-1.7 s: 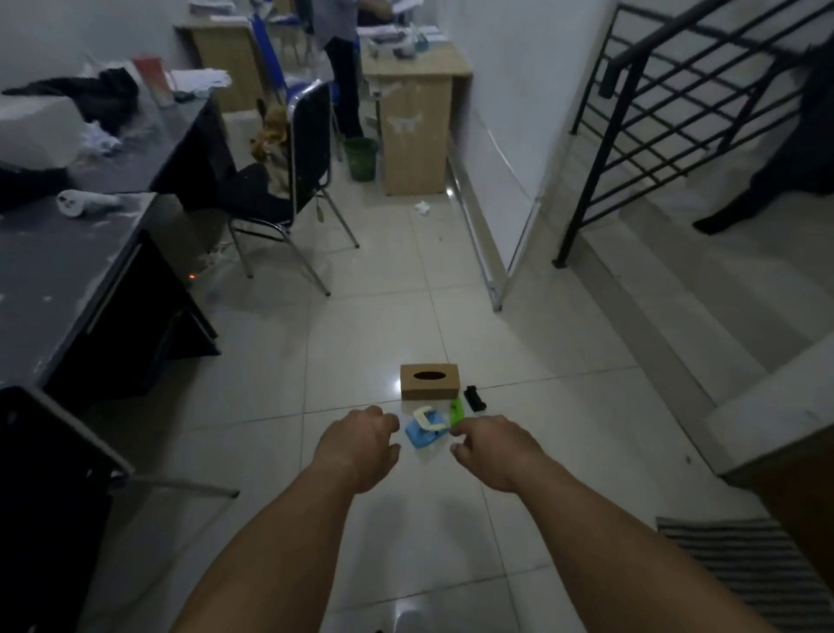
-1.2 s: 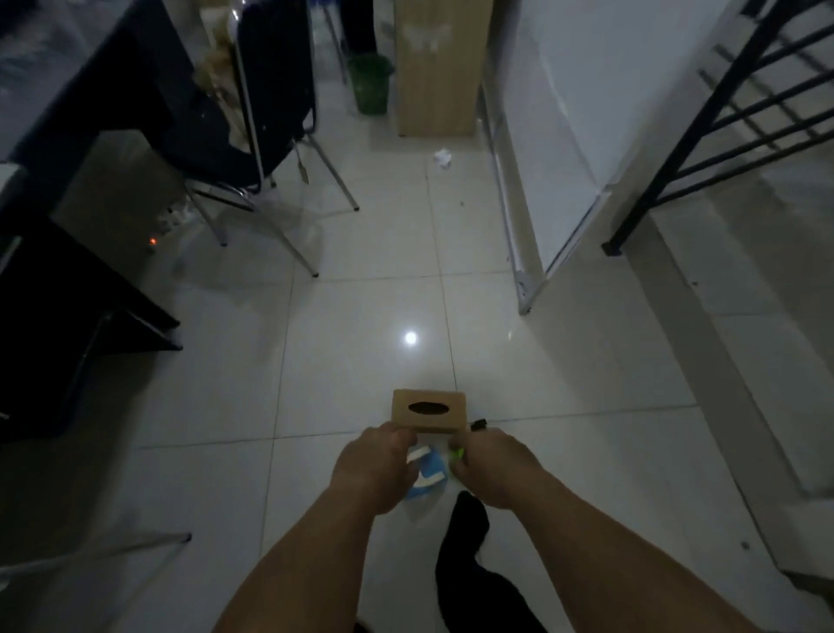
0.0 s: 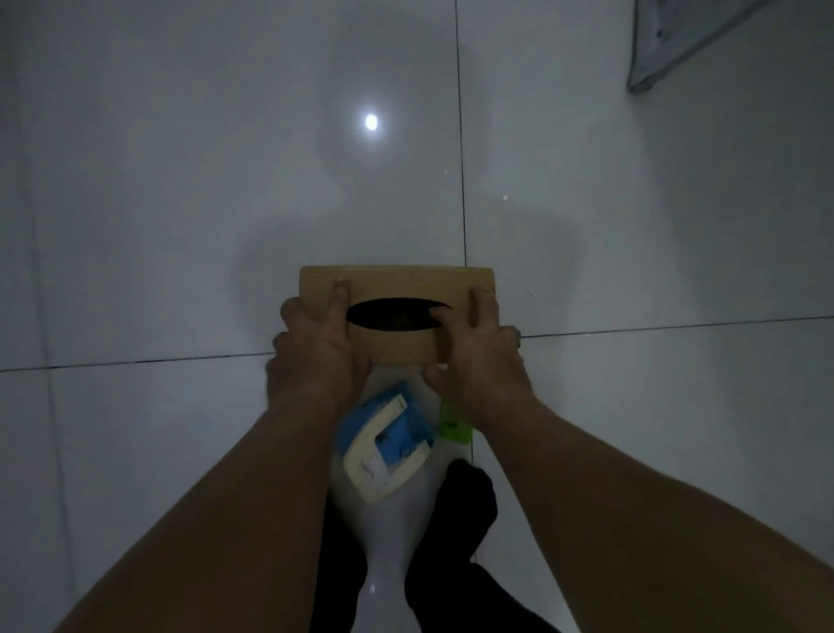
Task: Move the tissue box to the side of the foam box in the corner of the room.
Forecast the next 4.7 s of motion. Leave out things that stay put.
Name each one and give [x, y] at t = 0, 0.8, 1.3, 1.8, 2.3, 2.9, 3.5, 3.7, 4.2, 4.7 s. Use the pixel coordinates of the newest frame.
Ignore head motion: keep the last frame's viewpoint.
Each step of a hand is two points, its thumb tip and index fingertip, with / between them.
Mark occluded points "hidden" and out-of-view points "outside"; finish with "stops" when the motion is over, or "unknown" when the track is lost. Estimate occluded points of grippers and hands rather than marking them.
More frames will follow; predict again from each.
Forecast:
brown tissue box: [397, 315] hidden hidden hidden hidden outside outside outside hidden hidden

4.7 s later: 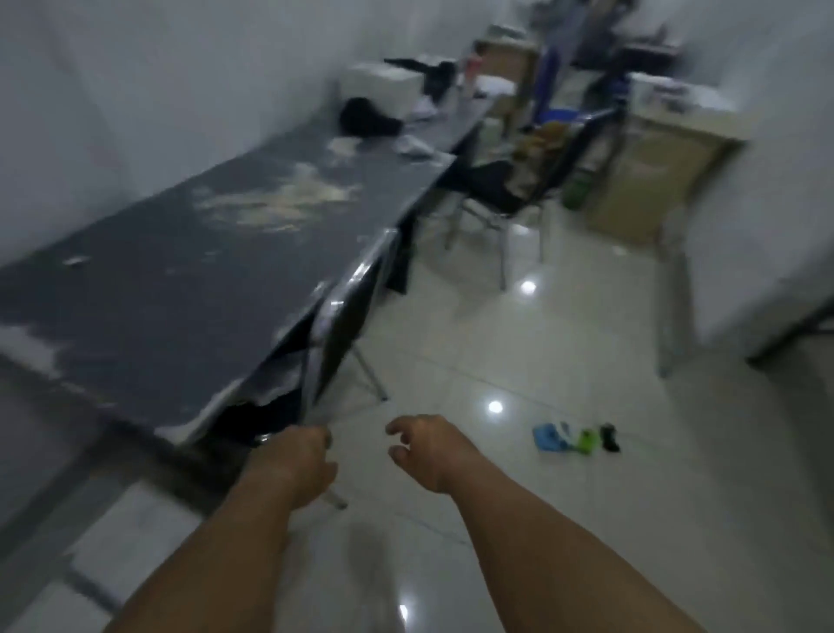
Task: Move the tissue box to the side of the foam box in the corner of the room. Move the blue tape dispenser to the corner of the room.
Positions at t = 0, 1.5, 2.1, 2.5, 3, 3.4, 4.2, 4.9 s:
blue and cream tape dispenser: [554, 437] [554, 437] [557, 433] [565, 409] [634, 264] [615, 199] [412, 530] outside
left hand: [338, 459]/[331, 445] [599, 358]/[597, 355] [555, 417]/[564, 417] [562, 399]/[567, 397] [641, 271]/[641, 255] [638, 234]/[624, 208] [516, 560]/[431, 547] outside
right hand: [390, 448]/[388, 427] [624, 379]/[620, 381] [548, 419]/[557, 423] [564, 399]/[567, 401] [649, 271]/[646, 267] [642, 230]/[625, 215] [518, 542]/[461, 540] outside

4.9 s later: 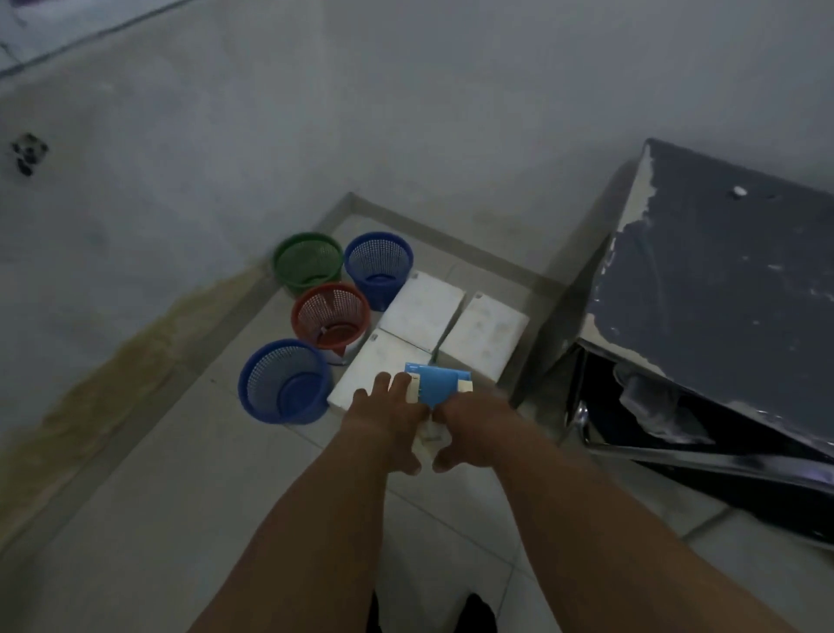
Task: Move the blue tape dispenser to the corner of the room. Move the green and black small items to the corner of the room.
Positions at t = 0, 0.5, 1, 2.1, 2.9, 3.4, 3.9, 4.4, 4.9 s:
blue and cream tape dispenser: [437, 394] [417, 390] [424, 434] stops
left hand: [420, 465]/[427, 404] [400, 418]/[405, 393] [411, 453]/[415, 438] [417, 378]/[420, 365] unknown
right hand: [438, 464]/[434, 424] [406, 427]/[411, 407] [414, 461]/[420, 445] [442, 408]/[452, 395] unknown

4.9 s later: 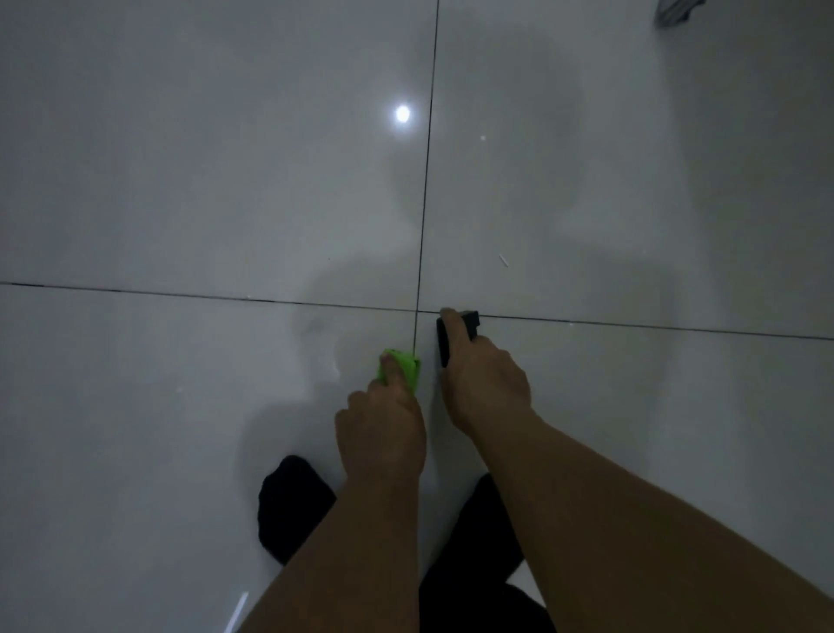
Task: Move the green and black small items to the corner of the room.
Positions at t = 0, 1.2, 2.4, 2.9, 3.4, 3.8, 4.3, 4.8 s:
small green plastic item: [399, 371] hidden hidden hidden outside outside outside outside
small black plastic item: [456, 335] hidden hidden hidden outside outside outside outside

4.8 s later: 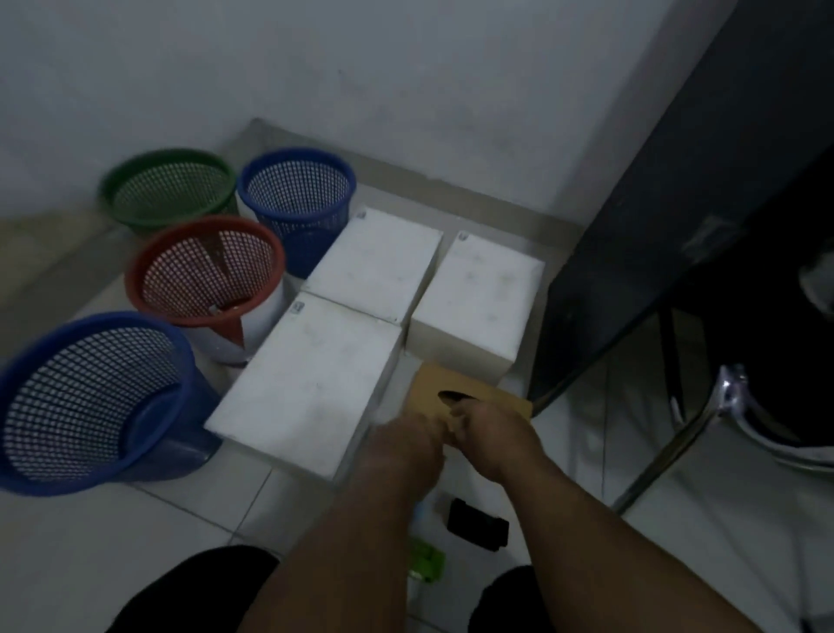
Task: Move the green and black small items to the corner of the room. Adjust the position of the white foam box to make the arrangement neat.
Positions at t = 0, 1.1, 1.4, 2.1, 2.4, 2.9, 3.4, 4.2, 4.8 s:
white foam box: [477, 300] [477, 300] [477, 300] [483, 285] [501, 269] [525, 241] [527, 237] [530, 245] [530, 245]
white foam box: [375, 264] [375, 264] [375, 264] [375, 264] [375, 264] [375, 264] [375, 264] [379, 267] [423, 254]
left hand: [440, 448]/[440, 436] [464, 274]/[467, 250] [450, 273]/[456, 250] [437, 324]/[455, 293] [463, 302]/[477, 275] [488, 268]/[500, 244] [496, 258]/[505, 240] [365, 298]/[339, 255] [397, 294]/[393, 262]
right hand: [451, 424]/[448, 411] [489, 295]/[491, 275] [466, 285]/[476, 268] [454, 345]/[466, 309] [485, 315]/[487, 288] [509, 284]/[513, 260] [512, 278]/[517, 256] [381, 291]/[406, 274] [423, 305]/[437, 277]

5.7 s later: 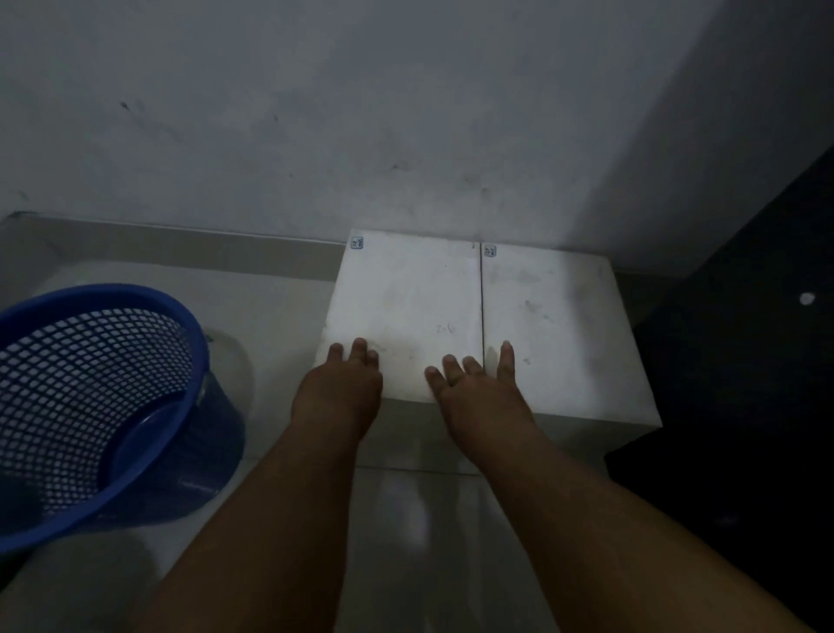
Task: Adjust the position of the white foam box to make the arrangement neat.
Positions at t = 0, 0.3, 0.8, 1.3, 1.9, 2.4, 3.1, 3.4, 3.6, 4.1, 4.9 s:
white foam box: hidden hidden hidden hidden hidden hidden outside outside outside [781, 260] [729, 221]
left hand: [360, 388]/[366, 342] [362, 391]/[370, 345] [270, 589]/[252, 527] outside outside/[182, 624] outside/[186, 590] outside/[589, 403] [647, 616]/[601, 427] [653, 523]/[634, 431] [584, 385]/[618, 323] [606, 338]/[571, 299]
right hand: [454, 401]/[428, 354] [458, 403]/[428, 358] [360, 520]/[384, 494] outside outside/[440, 626] outside/[500, 538] [691, 428]/[708, 376] [685, 462]/[697, 424] [644, 513]/[633, 434] [702, 437]/[623, 328] [692, 375]/[670, 298]

